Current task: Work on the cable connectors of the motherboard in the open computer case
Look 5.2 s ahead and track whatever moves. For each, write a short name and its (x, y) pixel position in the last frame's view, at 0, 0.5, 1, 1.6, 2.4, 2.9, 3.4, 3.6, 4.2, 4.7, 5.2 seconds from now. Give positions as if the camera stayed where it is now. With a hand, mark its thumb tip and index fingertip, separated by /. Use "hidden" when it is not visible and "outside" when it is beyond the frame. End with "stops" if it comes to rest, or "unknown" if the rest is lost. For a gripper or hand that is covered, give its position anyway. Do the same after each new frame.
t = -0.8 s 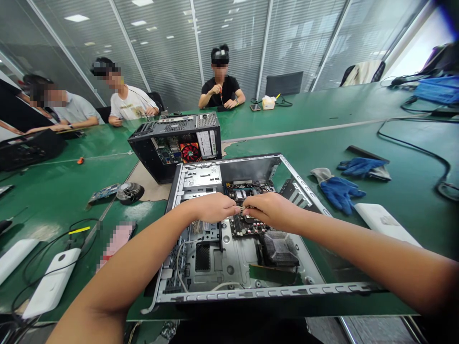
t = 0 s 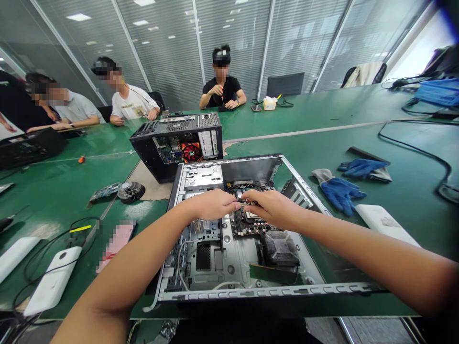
right hand: (246, 207)/(242, 200) (246, 209)/(246, 210) (246, 211)/(248, 213) (245, 209)/(248, 212) (245, 209)/(247, 212) (245, 209)/(254, 217) (246, 210)/(251, 215) (245, 208)/(255, 217) (246, 207)/(254, 216) (246, 206)/(256, 214) (246, 206)/(259, 215)

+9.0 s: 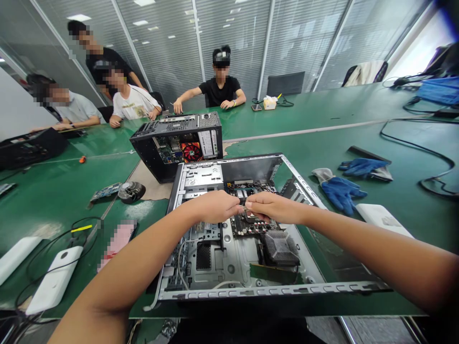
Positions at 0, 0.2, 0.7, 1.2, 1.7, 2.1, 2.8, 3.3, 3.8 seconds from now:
right hand: (244, 206)/(255, 217) (245, 207)/(255, 215) (244, 207)/(255, 215) (244, 206)/(255, 216) (245, 207)/(254, 213) (246, 206)/(250, 210) (247, 201)/(252, 209) (246, 206)/(246, 206) (249, 204)/(247, 207)

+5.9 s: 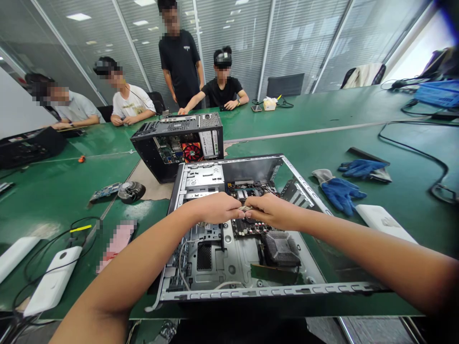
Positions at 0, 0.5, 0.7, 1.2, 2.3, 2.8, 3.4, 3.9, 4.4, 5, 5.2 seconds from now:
left hand: (245, 215)/(232, 219) (244, 213)/(233, 215) (244, 212)/(232, 215) (245, 214)/(233, 220) (248, 205)/(235, 214) (246, 212)/(235, 223) (250, 211)/(236, 215) (245, 211)/(237, 217) (245, 209)/(234, 215) (243, 212)/(238, 219) (241, 211)/(238, 220)
right hand: (247, 212)/(253, 217) (246, 204)/(255, 217) (246, 206)/(254, 215) (247, 208)/(253, 217) (247, 205)/(248, 204) (248, 207)/(253, 210) stops

